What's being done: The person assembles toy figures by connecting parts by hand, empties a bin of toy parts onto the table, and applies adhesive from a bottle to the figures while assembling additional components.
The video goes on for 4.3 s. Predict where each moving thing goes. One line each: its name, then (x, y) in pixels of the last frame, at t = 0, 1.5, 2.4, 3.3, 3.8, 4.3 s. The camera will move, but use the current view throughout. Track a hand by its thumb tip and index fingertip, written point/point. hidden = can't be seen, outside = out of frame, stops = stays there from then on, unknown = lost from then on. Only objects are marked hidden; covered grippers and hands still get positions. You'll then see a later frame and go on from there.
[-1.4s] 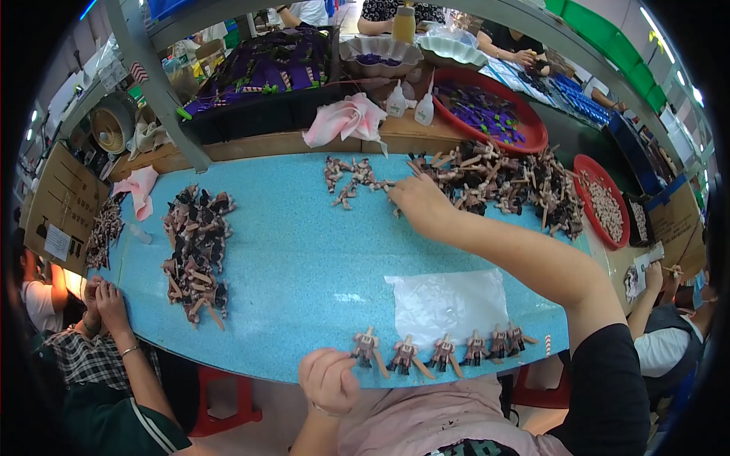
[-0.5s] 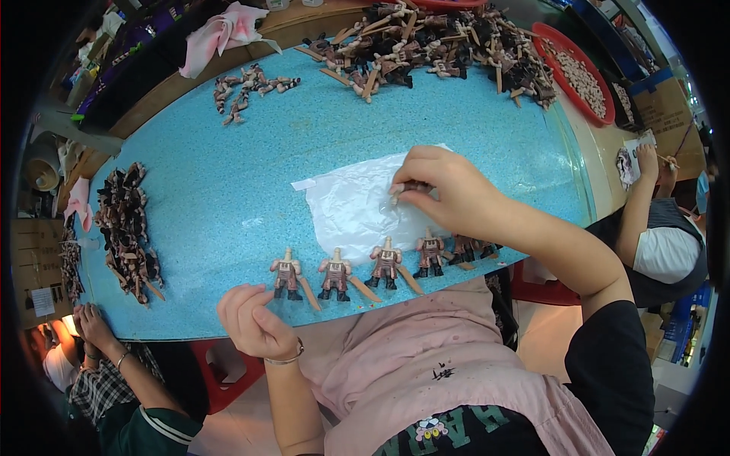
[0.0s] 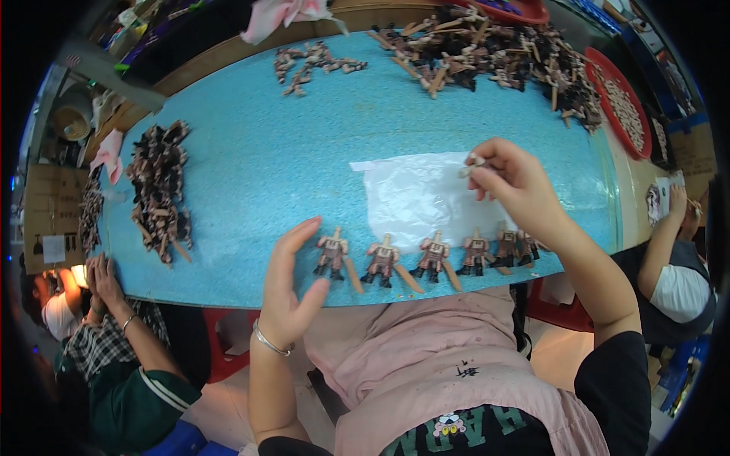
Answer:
headless toy figure with sword: (332, 254) (361, 321) (353, 332) (392, 359) (383, 362) (383, 357)
small toy arm piece: (474, 165) (366, 330) (346, 345) (386, 366) (382, 369) (382, 363)
left hand: (315, 272)/(304, 227) (373, 349)/(350, 298) (348, 341)/(340, 322) (384, 362)/(380, 347) (384, 394)/(387, 341) (398, 381)/(386, 340)
right hand: (472, 175)/(467, 171) (378, 339)/(367, 320) (383, 346)/(369, 313) (397, 354)/(405, 357) (396, 371)/(387, 334) (396, 362)/(372, 337)

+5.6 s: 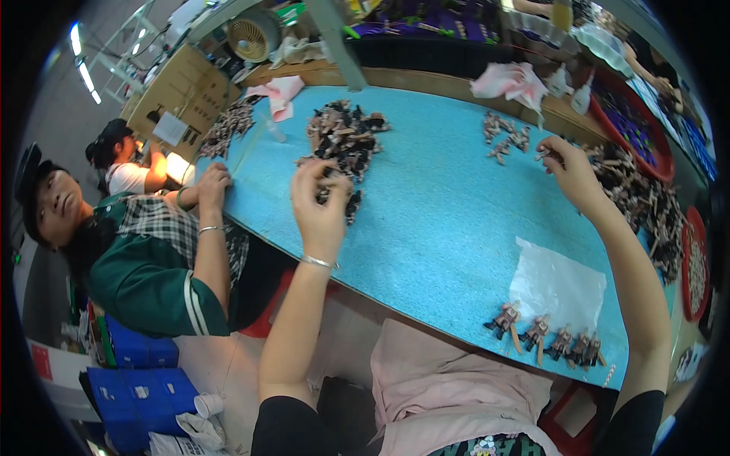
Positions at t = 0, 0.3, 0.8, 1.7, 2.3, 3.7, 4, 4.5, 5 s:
headless toy figure with sword: (328, 190) (325, 189) (361, 197) hidden hidden hidden hidden hidden hidden
headless toy figure with sword: (505, 319) (505, 319) (507, 314) (479, 359) (485, 360) (494, 370) (493, 382) (498, 375) (499, 380)
small toy arm piece: (544, 154) (562, 258) (571, 286) (533, 366) (493, 366) (489, 377) (492, 391) (501, 381) (502, 387)
left hand: (345, 189)/(334, 173) (331, 193)/(312, 167) (479, 334)/(517, 304) (464, 373)/(479, 331) (468, 383)/(483, 343) (457, 377)/(458, 361) (471, 387)/(481, 372) (479, 399)/(483, 357) (480, 409)/(485, 377)
right hand: (547, 164)/(541, 151) (556, 258)/(553, 247) (562, 289)/(562, 282) (541, 358)/(525, 346) (484, 381)/(485, 363) (495, 378)/(485, 387) (487, 388)/(488, 394) (476, 397)/(489, 371) (480, 393)/(484, 366)

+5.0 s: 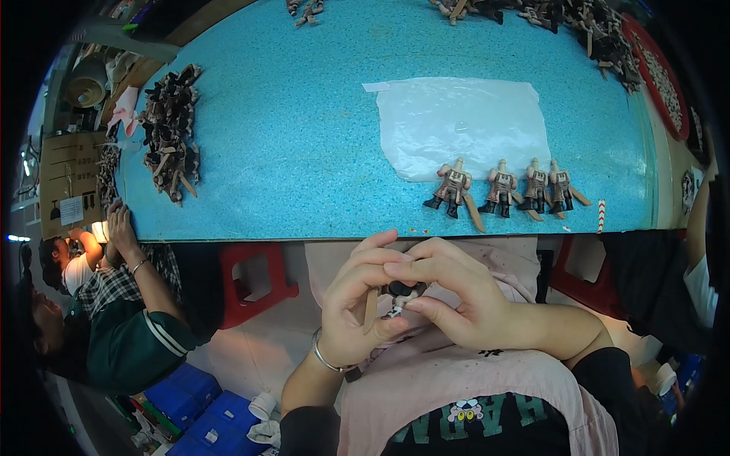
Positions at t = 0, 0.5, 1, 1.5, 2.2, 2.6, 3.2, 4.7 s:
headless toy figure with sword: (397, 294) (358, 252) (203, 146) (178, 141) hidden hidden hidden hidden
headless toy figure with sword: (453, 186) (453, 186) (453, 186) (453, 186) (440, 205) (416, 252) (413, 253) (411, 289)
small toy arm piece: (397, 308) (359, 271) hidden hidden hidden hidden hidden hidden
small toy arm piece: (307, 12) (307, 12) (305, 13) (327, 20) (484, 115) (454, 227) (416, 261) (400, 313)
left hand: (412, 330)/(408, 281) (380, 284)/(357, 241) (229, 159)/(217, 137) (354, 198)/(355, 150) (428, 233)/(440, 176) (423, 284)/(405, 218) (423, 287)/(406, 229) (390, 285)/(399, 264)
right hand: (413, 304)/(391, 271) (424, 268)/(396, 227) (341, 12)/(316, 16) (351, 30)/(337, 25) (480, 124)/(476, 113) (469, 234)/(446, 211) (431, 280)/(419, 254) (428, 293)/(431, 309)

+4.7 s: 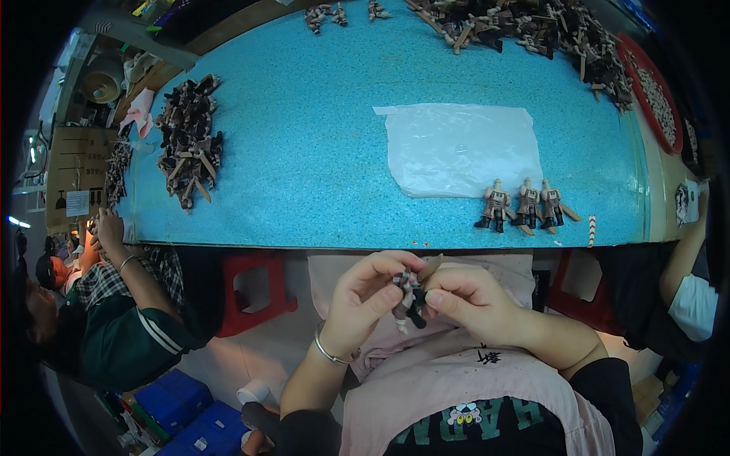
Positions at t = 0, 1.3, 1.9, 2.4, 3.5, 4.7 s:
headless toy figure with sword: (412, 294) (412, 290) (257, 155) (239, 110) hidden hidden
headless toy figure with sword: (496, 205) (496, 205) (496, 205) (496, 205) (536, 204) (429, 252)
small toy arm piece: (401, 316) (410, 300) hidden hidden hidden hidden
small toy arm piece: (375, 10) (375, 10) (371, 12) (383, 23) (518, 107) (430, 267)
left hand: (393, 291)/(400, 274) (423, 317)/(416, 276) (277, 164)/(262, 146) (251, 113)/(238, 100) (509, 215)/(515, 188) (430, 285)/(423, 234)
right hand: (427, 299)/(430, 316) (426, 301)/(409, 266) (397, 25)/(380, 23) (392, 22)/(383, 21) (507, 112)/(502, 107) (444, 284)/(431, 261)

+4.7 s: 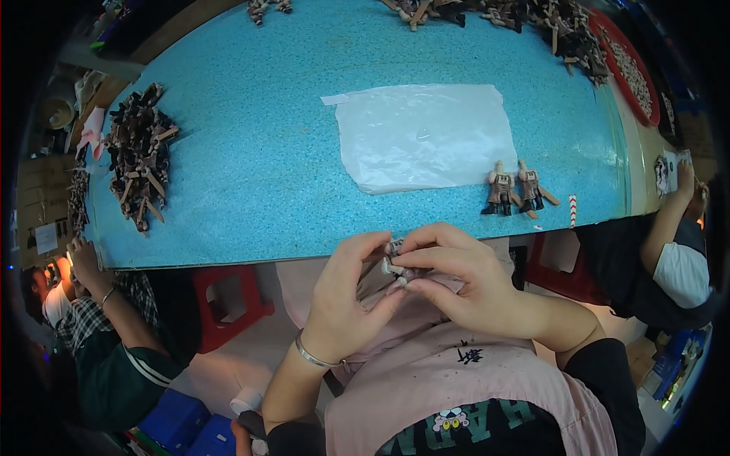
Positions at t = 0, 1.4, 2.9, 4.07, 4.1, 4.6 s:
headless toy figure with sword: (396, 254) (390, 268) (390, 295) (160, 245) (150, 238) hidden
small toy arm piece: (398, 270) (382, 287) (404, 309) hidden hidden hidden
small toy arm piece: (283, 6) (283, 6) (283, 6) (302, 1) (302, 1) (408, 56)
left hand: (401, 287)/(388, 234) (368, 285)/(355, 266) (405, 328)/(397, 278) (191, 240)/(174, 229) (178, 229)/(161, 220) (252, 197)/(247, 171)
right hand: (416, 286)/(398, 263) (416, 279)/(412, 286) (404, 303)/(381, 268) (301, 4)/outside (302, 5)/outside (401, 63)/(390, 49)

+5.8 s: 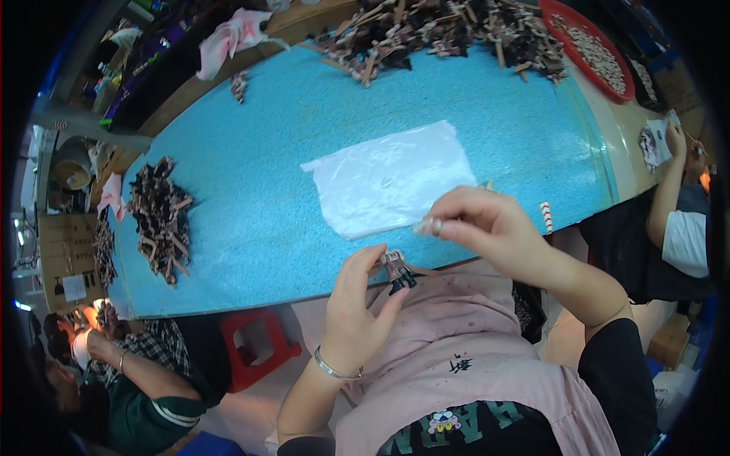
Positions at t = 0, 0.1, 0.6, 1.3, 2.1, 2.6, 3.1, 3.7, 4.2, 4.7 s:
headless toy figure with sword: (397, 270) (393, 275) (386, 273) (392, 278) (388, 305) (384, 291) (379, 304) (327, 280) (245, 292) (141, 254)
small toy arm piece: (430, 227) (418, 251) (388, 280) (392, 282) (379, 320) (383, 301) (382, 312) (316, 291) (220, 297) hidden
small toy arm piece: (238, 82) (238, 82) (238, 82) (238, 82) (238, 82) (238, 82) (238, 82) (238, 82) (265, 77) (294, 73)
left hand: (403, 290)/(382, 245) (400, 294)/(379, 249) (400, 295)/(380, 255) (384, 284)/(380, 267) (374, 299)/(376, 285) (389, 305)/(371, 285) (395, 331)/(388, 287) (350, 303)/(339, 273) (261, 303)/(255, 284) (147, 238)/(140, 234)
right hand: (443, 231)/(426, 221) (434, 255)/(419, 240) (410, 288)/(395, 271) (406, 292)/(399, 278) (404, 298)/(411, 317) (394, 308)/(395, 288) (396, 313)/(369, 281) (361, 245)/(333, 229) (245, 93)/(239, 85) (304, 75)/(292, 70)

